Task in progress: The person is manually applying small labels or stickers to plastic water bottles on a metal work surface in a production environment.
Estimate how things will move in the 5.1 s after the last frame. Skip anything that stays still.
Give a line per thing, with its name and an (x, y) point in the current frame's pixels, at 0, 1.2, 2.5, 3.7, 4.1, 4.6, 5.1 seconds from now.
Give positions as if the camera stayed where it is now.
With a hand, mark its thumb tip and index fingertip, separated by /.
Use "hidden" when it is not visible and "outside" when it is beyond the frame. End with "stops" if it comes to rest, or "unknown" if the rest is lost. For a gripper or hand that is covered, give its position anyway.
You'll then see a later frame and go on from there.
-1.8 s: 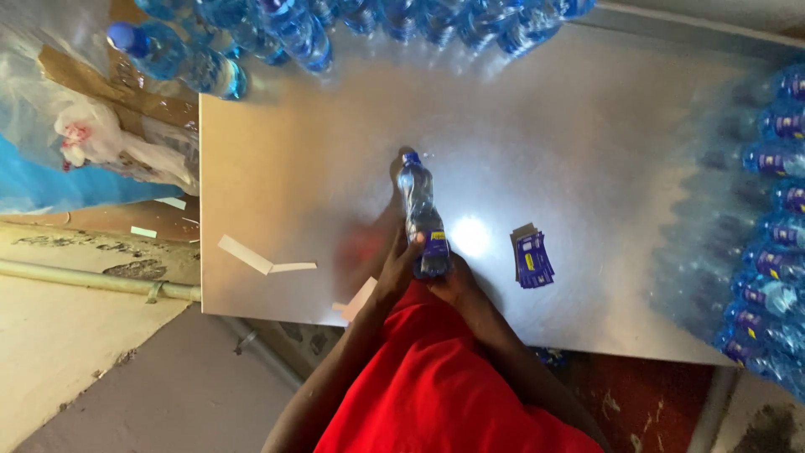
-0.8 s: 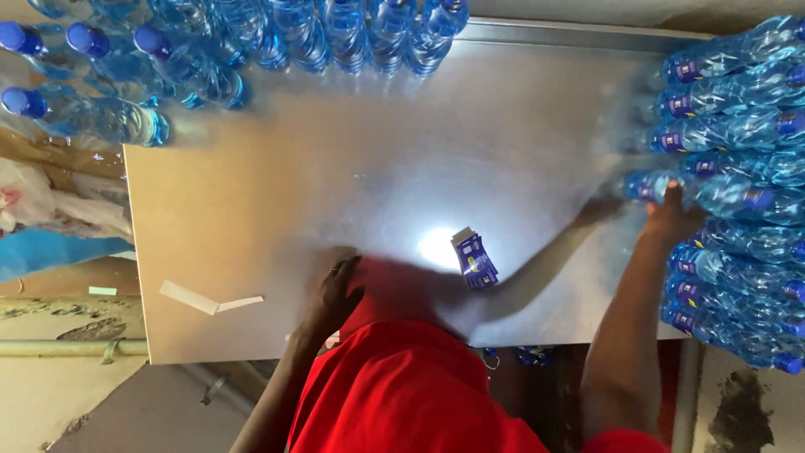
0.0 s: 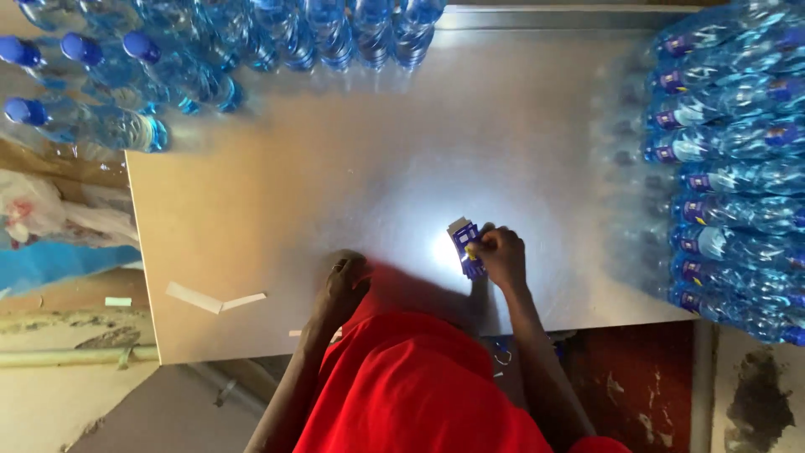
blue plastic water bottle: (189, 73) (189, 73) (189, 73) (333, 195) (324, 205) (315, 199) (316, 198)
purple sticker label: (470, 249) (420, 278) (250, 246) (352, 244) (345, 244) stops
left hand: (369, 282)/(366, 263) (429, 298)/(417, 269) (242, 263)/(239, 258) (354, 193)/(333, 197) (343, 241)/(336, 245) (330, 227)/(330, 244) (333, 233)/(337, 240)
right hand: (464, 246)/(479, 245) (413, 291)/(419, 291) (372, 284)/(368, 278) (372, 237)/(375, 231) (362, 235)/(367, 243) (362, 227)/(367, 236) (359, 224)/(366, 234)

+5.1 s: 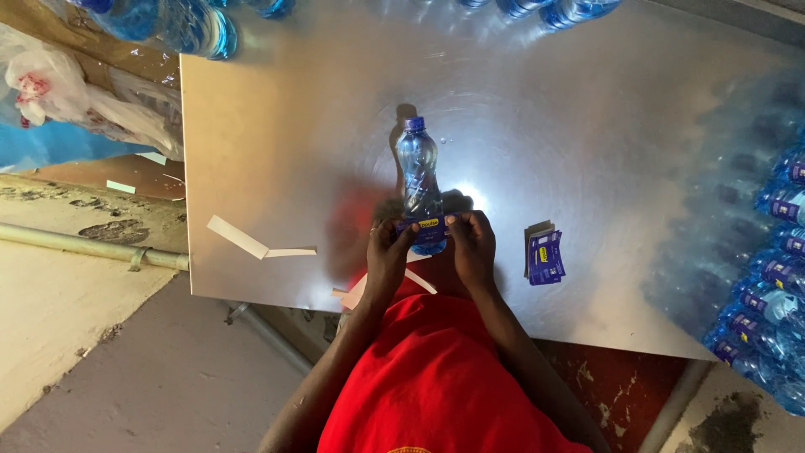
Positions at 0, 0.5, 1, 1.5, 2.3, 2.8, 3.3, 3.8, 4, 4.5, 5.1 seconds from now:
blue plastic water bottle: (421, 186) (417, 186) (416, 201) (441, 223) (724, 276) (790, 242) (800, 235) stops
purple sticker label: (425, 226) (418, 228) (422, 231) (440, 242) (687, 254) (740, 230) hidden hidden hidden hidden hidden
purple sticker label: hidden hidden hidden hidden hidden hidden (541, 252) (558, 294) (547, 319) (529, 334) (541, 316)
left hand: (420, 221)/(418, 227) (408, 216)/(405, 221) (414, 230)/(404, 226) (436, 240)/(440, 213) (411, 288)/(428, 262) (387, 294)/(388, 291) (349, 307)/(348, 314) (492, 269)/(500, 263) (545, 318)/(560, 314) (529, 327)/(534, 315) (459, 272)/(455, 270)
right hand: (447, 215)/(449, 226) (442, 213)/(441, 210) (438, 207)/(425, 203) (434, 265)/(435, 245) (714, 264)/(720, 292) (771, 230)/(783, 252) (543, 251)/(553, 257) (574, 303)/(560, 288) (545, 323)/(522, 316) (526, 333)/(523, 337) (552, 329)/(549, 341)

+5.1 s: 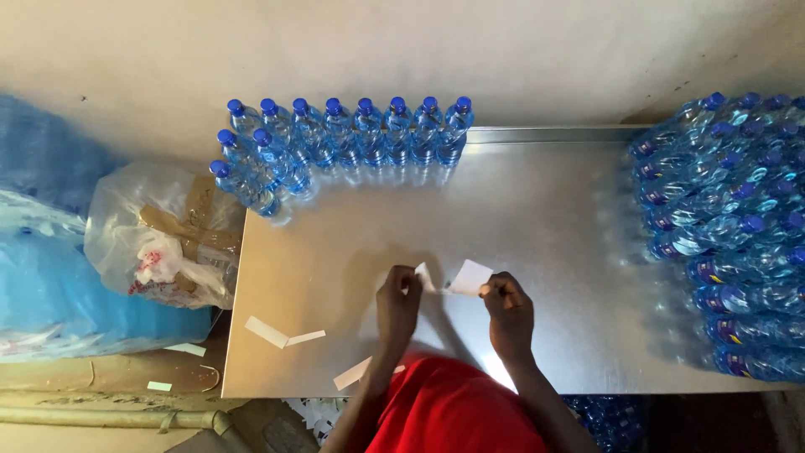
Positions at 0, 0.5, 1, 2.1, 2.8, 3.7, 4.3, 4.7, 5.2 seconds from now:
blue plastic water bottle: (245, 189) (245, 189) (245, 189) (245, 189) (376, 268) (368, 257) stops
purple sticker label: (470, 278) (458, 289) (427, 287) (424, 259) (389, 291) (373, 276) (374, 277) stops
white backing paper strip: (426, 278) (285, 285) stops
left hand: (416, 279)/(414, 280) (459, 292)/(458, 292) (422, 293)/(423, 290) (284, 207)/(230, 200) (394, 272)/(378, 291) (383, 287)/(379, 301) (383, 292)/(379, 310) (372, 293)/(374, 297) (373, 299)/(374, 305)
right hand: (484, 288)/(484, 296) (456, 293)/(449, 296) (425, 294)/(427, 288) (457, 281)/(461, 279) (413, 296)/(416, 301) (401, 287)/(407, 298) (400, 287)/(406, 298) (402, 287)/(404, 290) (397, 272)/(391, 282)

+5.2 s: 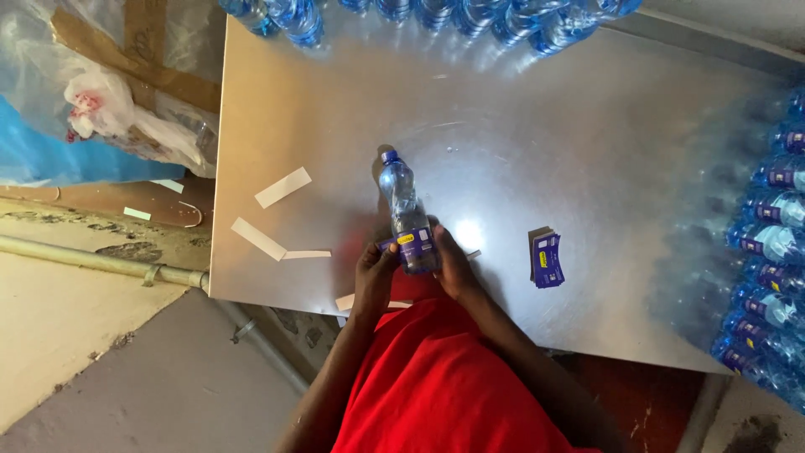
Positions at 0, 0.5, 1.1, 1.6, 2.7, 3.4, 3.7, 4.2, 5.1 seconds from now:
blue plastic water bottle: (407, 211) (413, 215) (535, 248) (747, 308) (780, 279) stops
purple sticker label: (413, 242) (424, 246) (518, 290) (720, 290) (749, 292) stops
purple sticker label: hidden hidden hidden hidden (533, 253) (548, 296) (537, 289) (537, 288) (507, 288)
left hand: (396, 242)/(396, 247) (408, 222)/(422, 222) (502, 259)/(512, 228) (411, 250)/(404, 226) (432, 253)/(426, 232) (552, 292)/(552, 283) (544, 280)/(528, 260) (517, 276)/(517, 269) (508, 295)/(496, 284)
right hand: (436, 220)/(419, 214) (432, 242)/(417, 247) (520, 252)/(531, 230) (754, 282)/(769, 304) (541, 248)/(546, 248) (546, 297)/(533, 280) (558, 298)/(550, 298) (554, 298)/(548, 304) (508, 305)/(504, 313)

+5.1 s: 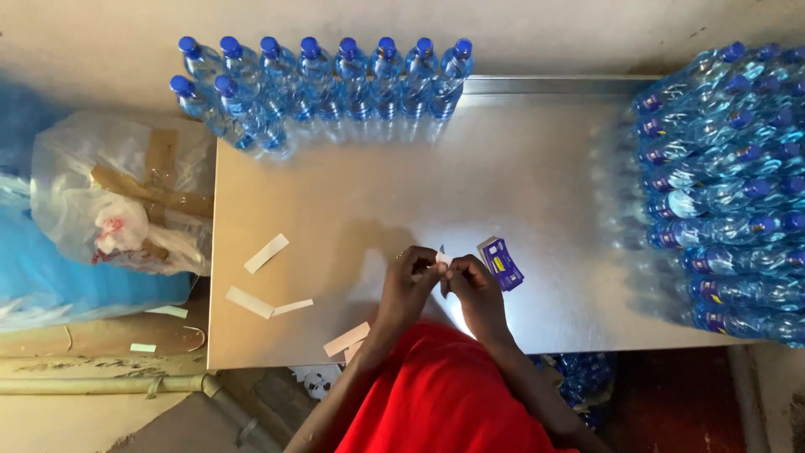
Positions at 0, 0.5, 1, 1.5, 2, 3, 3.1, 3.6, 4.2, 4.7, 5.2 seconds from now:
blue plastic water bottle: (253, 116) (253, 116) (253, 116) (253, 116) (253, 116) (243, 103) (247, 105) (351, 215) (343, 191) stops
purple sticker label: (443, 259) (441, 264) (425, 281) (339, 250) (323, 222) (356, 149) (357, 159) (333, 203) (328, 180) (330, 183) (337, 198)
white backing paper strip: hidden (414, 266) (408, 278) (402, 290) (396, 303) stops
left hand: (444, 264)/(437, 262) (428, 272)/(410, 247) (438, 276)/(442, 275) (317, 237)/(321, 238) (358, 245)/(348, 237) (282, 110)/(232, 116) (269, 106)/(226, 108) (380, 227)/(369, 241) (364, 243)/(361, 258) (364, 249)/(363, 260) (358, 255)/(359, 262)
right hand: (446, 271)/(446, 280) (459, 272)/(456, 276) (439, 281)/(441, 276) (415, 320)/(412, 313) (405, 295)/(405, 269) (435, 238)/(441, 235) (434, 245)/(438, 239) (391, 261)/(396, 256) (392, 252)/(399, 239) (391, 250)/(399, 239) (390, 240)/(387, 251)

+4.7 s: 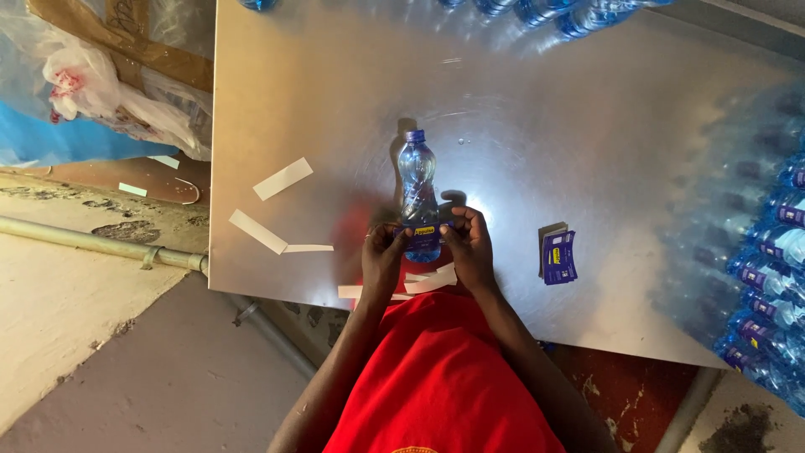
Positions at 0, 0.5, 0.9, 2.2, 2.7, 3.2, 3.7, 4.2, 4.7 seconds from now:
blue plastic water bottle: (419, 195) (418, 203) (415, 215) outside outside stops
purple sticker label: (423, 234) (421, 239) (423, 250) outside outside outside hidden hidden hidden
purple sticker label: hidden hidden hidden hidden hidden (544, 246) (577, 303) (570, 320) (561, 307)
left hand: (411, 225)/(406, 235) (400, 224)/(398, 230) (403, 227)/(396, 233) (424, 277)/(437, 269) unknown
right hand: (441, 228)/(453, 211) (444, 214)/(432, 214) (440, 209)/(423, 207) (733, 312)/(736, 332) (726, 305)/(731, 321) (551, 245)/(555, 243) (580, 296)/(577, 270) (579, 321)/(572, 320) (583, 316)/(576, 318)

